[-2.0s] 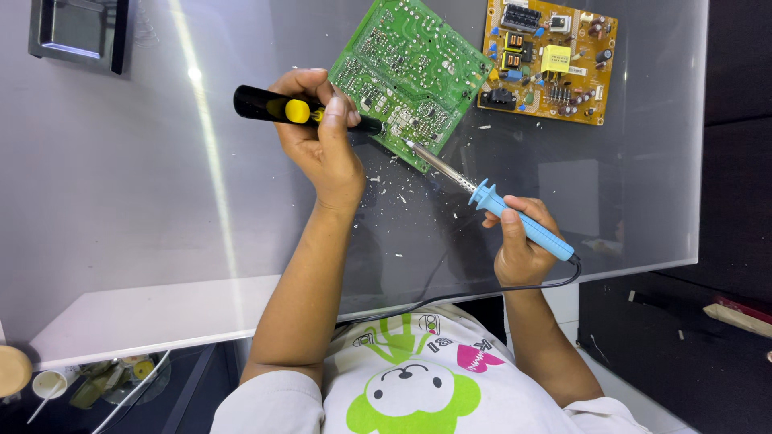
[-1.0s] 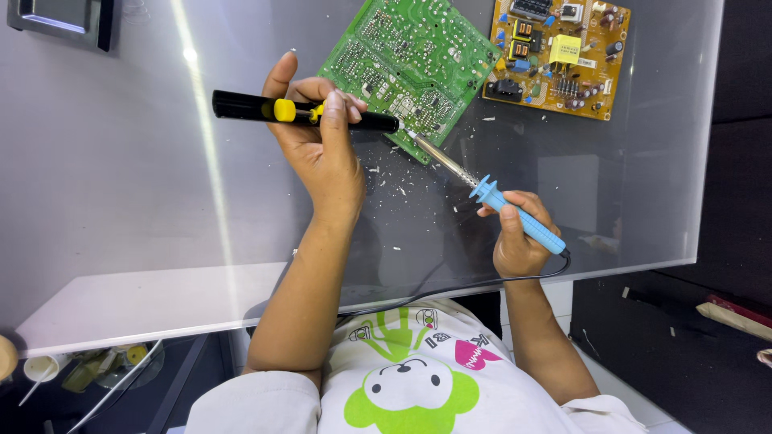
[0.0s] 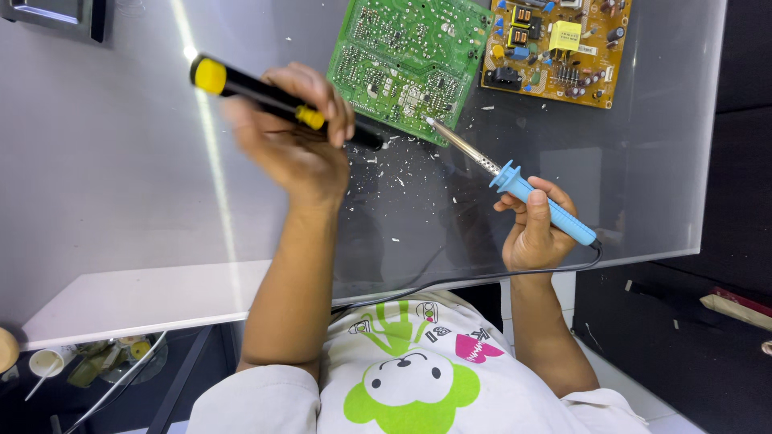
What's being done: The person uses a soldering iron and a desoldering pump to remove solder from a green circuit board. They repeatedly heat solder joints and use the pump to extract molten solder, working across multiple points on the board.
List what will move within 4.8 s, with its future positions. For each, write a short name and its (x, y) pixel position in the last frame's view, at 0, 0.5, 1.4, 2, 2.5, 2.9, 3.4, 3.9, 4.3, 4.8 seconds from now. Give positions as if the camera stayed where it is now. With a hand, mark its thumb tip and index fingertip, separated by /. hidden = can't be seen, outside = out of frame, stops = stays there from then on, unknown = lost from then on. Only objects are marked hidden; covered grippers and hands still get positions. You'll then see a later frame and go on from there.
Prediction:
black and yellow desoldering pump: (289, 106) (262, 94) (291, 70) (328, 72) (321, 69) (329, 80) (358, 82) (350, 80) stops
blue-handled soldering iron: (514, 183) (513, 185) (512, 185) (492, 182) (472, 194) (470, 198) (490, 188) (499, 188) (490, 186) (489, 185)
left hand: (237, 97)/(315, 105) (247, 83)/(266, 78) (280, 59)/(303, 57) (365, 72)/(342, 31) (353, 65)/(304, 13) (362, 70)/(308, 23) (400, 74)/(354, 25) (388, 72)/(347, 21) (381, 76)/(339, 25) (383, 77)/(341, 26)
right hand: (537, 193)/(534, 182) (532, 196)/(531, 184) (530, 194)/(528, 183) (498, 196)/(507, 187) (469, 218)/(473, 205) (467, 220)/(470, 211) (492, 214)/(500, 198) (508, 209)/(518, 196) (497, 207)/(505, 194) (496, 206)/(504, 194)

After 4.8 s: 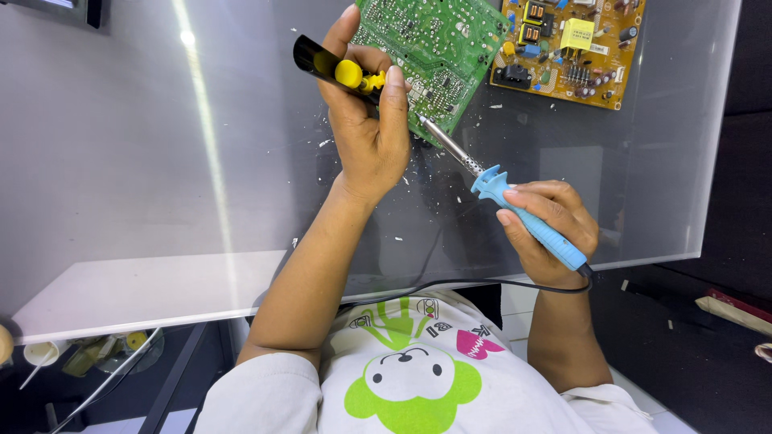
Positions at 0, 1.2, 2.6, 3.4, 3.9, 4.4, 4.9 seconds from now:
black and yellow desoldering pump: (352, 77) (364, 77) (379, 80) (359, 74) (366, 71) (373, 69) (392, 73)
blue-handled soldering iron: (496, 187) (522, 174) (520, 181) (516, 179) (510, 181) (504, 190) (549, 188)
left hand: (392, 73)/(350, 19) (403, 72)/(364, 20) (418, 75)/(386, 24) (403, 65)/(360, 13) (408, 61)/(365, 12) (414, 63)/(374, 13) (422, 74)/(408, 33)
right hand: (503, 209)/(511, 197) (546, 184)/(544, 171) (541, 192)/(538, 179) (527, 188)/(530, 181) (514, 197)/(519, 187) (503, 211)/(506, 203) (559, 204)/(567, 193)

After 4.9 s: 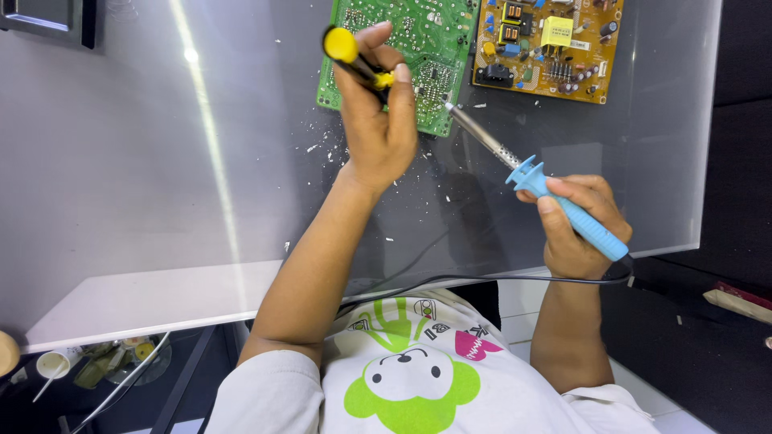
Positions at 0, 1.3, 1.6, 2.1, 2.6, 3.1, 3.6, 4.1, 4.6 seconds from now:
black and yellow desoldering pump: (368, 74) (265, 83) (287, 85) (295, 87) (305, 80) (301, 75) (337, 70) (365, 74) (285, 98)
blue-handled soldering iron: (532, 180) (500, 176) (499, 175) (500, 175) (496, 165) (495, 164) (516, 147) (526, 158) (515, 163)
left hand: (398, 73)/(381, 34) (296, 66)/(256, 41) (320, 71)/(287, 41) (329, 70)/(297, 38) (348, 72)/(308, 29) (332, 60)/(271, 20) (373, 60)/(324, 13) (395, 70)/(375, 21) (247, 68)/(316, 113)
right hand: (543, 195)/(550, 184) (513, 188)/(515, 176) (511, 187)/(515, 175) (512, 188)/(516, 176) (503, 172)/(510, 164) (498, 181)/(501, 167) (525, 156)/(529, 144) (541, 166)/(542, 155) (530, 172)/(531, 162)

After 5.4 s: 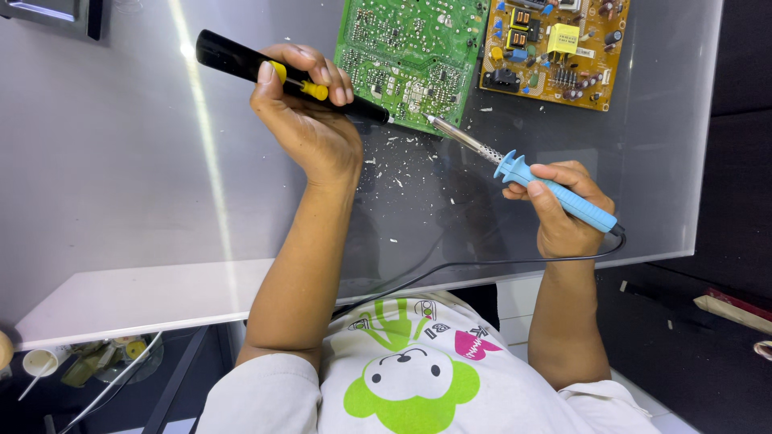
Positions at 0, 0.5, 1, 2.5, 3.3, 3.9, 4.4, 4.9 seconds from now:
black and yellow desoldering pump: (293, 81) (330, 74) (354, 74) (267, 97) (269, 77) (281, 78) (279, 77) (305, 77)
blue-handled soldering iron: (517, 171) (529, 152) (531, 144) (501, 107) (510, 133) (511, 131) (514, 114) (514, 100)
left hand: (271, 69)/(307, 71) (355, 64)/(346, 54) (384, 67)/(374, 52) (247, 77)/(261, 48) (305, 67)/(268, 42) (321, 70)/(281, 35) (308, 59)/(236, 18) (337, 63)/(277, 18)
right hand: (533, 181)/(534, 172) (546, 149)/(543, 146) (554, 139)/(547, 137) (540, 114)/(521, 108) (557, 117)/(529, 128) (555, 113)/(530, 124) (554, 92)/(530, 106) (554, 72)/(527, 92)

